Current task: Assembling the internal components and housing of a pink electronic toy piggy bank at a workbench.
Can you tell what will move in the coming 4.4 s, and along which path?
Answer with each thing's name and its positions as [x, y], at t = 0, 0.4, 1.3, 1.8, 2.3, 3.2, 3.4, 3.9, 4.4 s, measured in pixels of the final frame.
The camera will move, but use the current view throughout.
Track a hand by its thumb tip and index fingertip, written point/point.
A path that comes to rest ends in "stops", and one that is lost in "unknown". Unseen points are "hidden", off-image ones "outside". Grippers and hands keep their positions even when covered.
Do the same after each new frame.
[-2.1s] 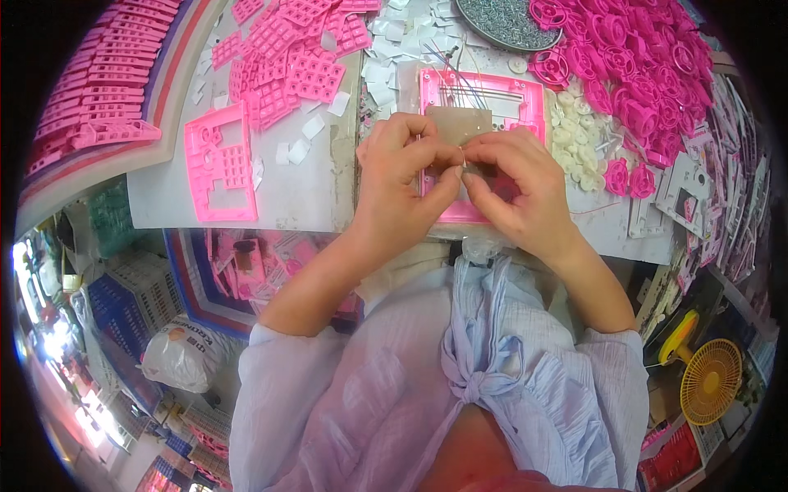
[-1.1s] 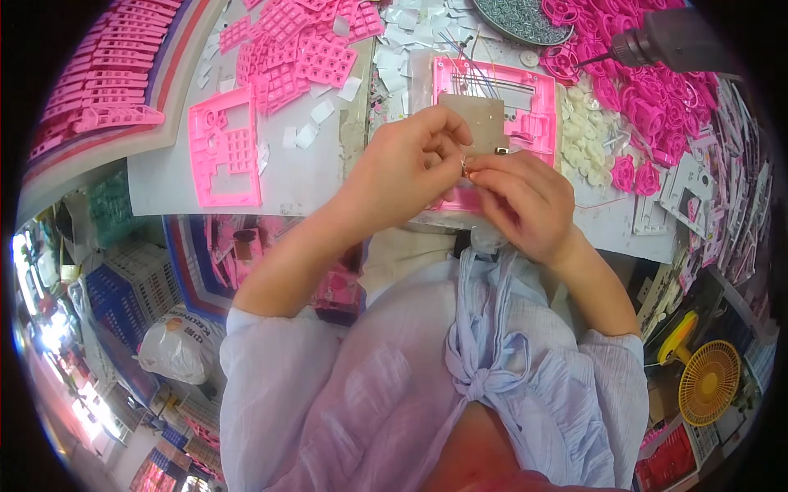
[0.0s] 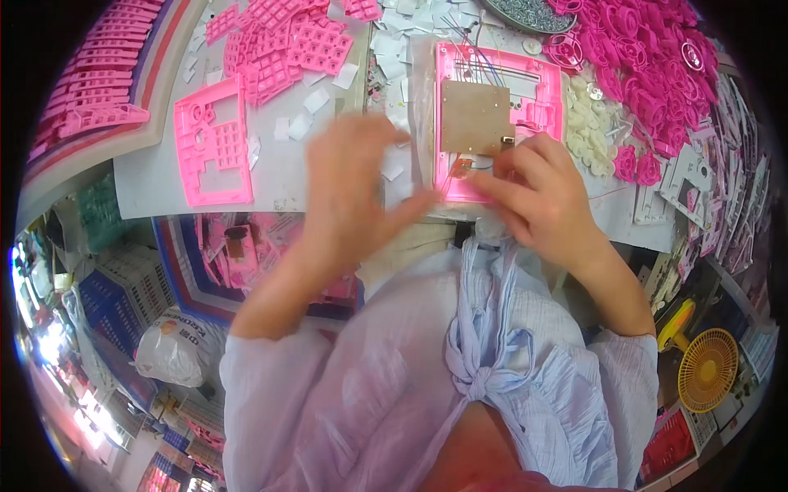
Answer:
left hand: [416, 171]/[415, 147] [418, 168]/[410, 166] [459, 100]/[460, 92] [469, 167]/[484, 148] [456, 144]/[463, 128] [491, 232]/[523, 206] [496, 236]/[526, 211] [459, 96]/[453, 75] [457, 72]/[453, 56]
right hand: [495, 196]/[484, 177] [488, 190]/[490, 177] [484, 209]/[469, 167] [539, 186]/[539, 158] [544, 224]/[549, 215] [559, 241]/[538, 195] [521, 102]/[523, 87] [498, 80]/[511, 81] [487, 107]/[496, 101]

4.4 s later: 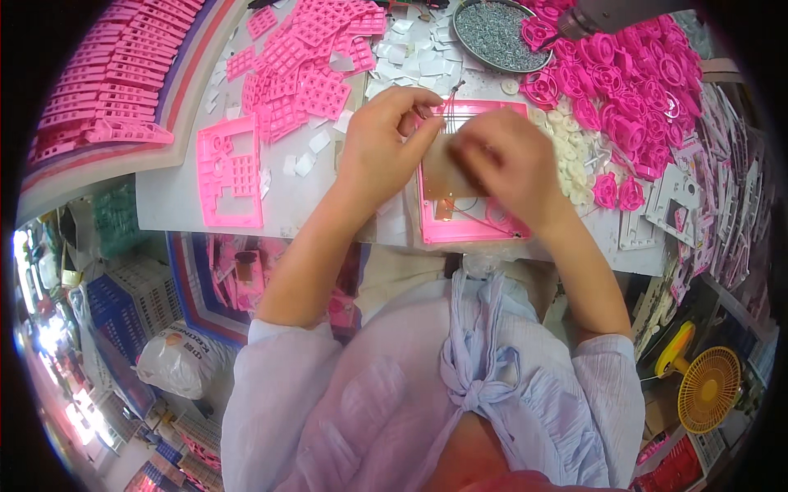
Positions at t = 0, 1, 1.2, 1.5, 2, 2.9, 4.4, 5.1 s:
left hand: [437, 118]/[434, 103] [467, 125]/[464, 121] [477, 131]/[473, 122] [480, 145]/[478, 134] [474, 132]/[466, 120] [479, 132]/[470, 124] [461, 125]/[459, 118] [451, 157]/[454, 144]
right hand: [463, 148]/[471, 142] [500, 172]/[498, 165] [500, 187]/[502, 177] [497, 186]/[499, 177] [506, 156]/[508, 148] [516, 173]/[505, 160] [483, 140]/[473, 102] outside

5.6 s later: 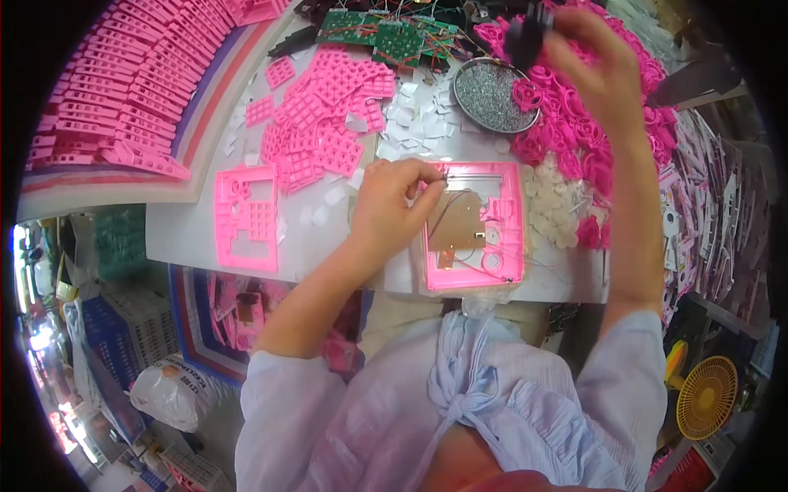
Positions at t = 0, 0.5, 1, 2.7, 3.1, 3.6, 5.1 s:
black plastic roller module: [527, 37] [493, 219] [503, 216] [464, 233] [465, 232] [468, 225] [471, 220]
gray electric screwdriver: [696, 80] [696, 80] [696, 80] [696, 80] [696, 80] hidden [615, 207]
left hand: [436, 190]/[434, 181] [446, 188]/[442, 185] [438, 182]/[435, 178] [452, 207]/[447, 200] [461, 207]/[453, 208] [492, 94]/[484, 94] [455, 238]/[454, 205]
right hand: [545, 45]/[543, 25] [478, 242]/[478, 181] [524, 251]/[518, 211] [489, 241]/[475, 213] [497, 240]/[478, 203] unknown

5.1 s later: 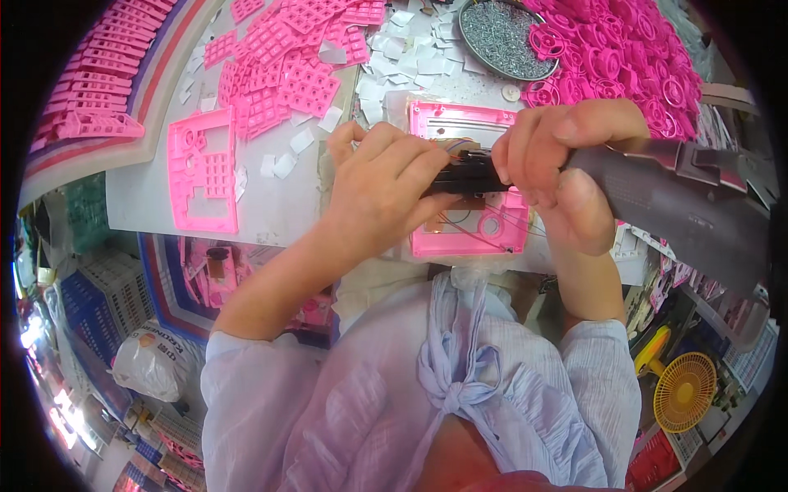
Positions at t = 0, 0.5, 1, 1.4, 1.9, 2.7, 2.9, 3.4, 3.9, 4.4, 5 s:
pink plastic housing panel: [469, 181] [469, 181] [469, 181] [469, 181] [469, 181] [469, 181] [469, 181] [469, 181] [468, 185] [465, 189] [224, 330]
brown circuit board with wires: [452, 199] [452, 199] [452, 199] [452, 199] [452, 199] [452, 199] [452, 199] [452, 199] [452, 199] [474, 185] [221, 335]
black plastic roller module: [465, 176] [461, 178] [471, 154] [477, 126] [474, 130] [499, 125] [499, 125] [499, 125] [499, 127] [504, 129] [217, 310]
gray electric screwdriver: [659, 199] [644, 221] hidden hidden hidden [694, 90] [659, 51] [711, 206] [683, 119] [597, 45] [658, 56]
left hand: [445, 197]/[448, 159] [446, 200]/[450, 164] [444, 177]/[438, 132] [448, 180]/[443, 120] [449, 176]/[448, 123] [489, 35]/[486, 33] [498, 47]/[485, 42] [497, 157]/[502, 150] [477, 145]/[478, 117] [470, 145]/[482, 112] [214, 326]/[207, 290]
right hand: [569, 180]/[565, 108] [493, 187]/[516, 145] [494, 175]/[480, 120] [483, 113]/[493, 117] [491, 144]/[497, 123] unknown

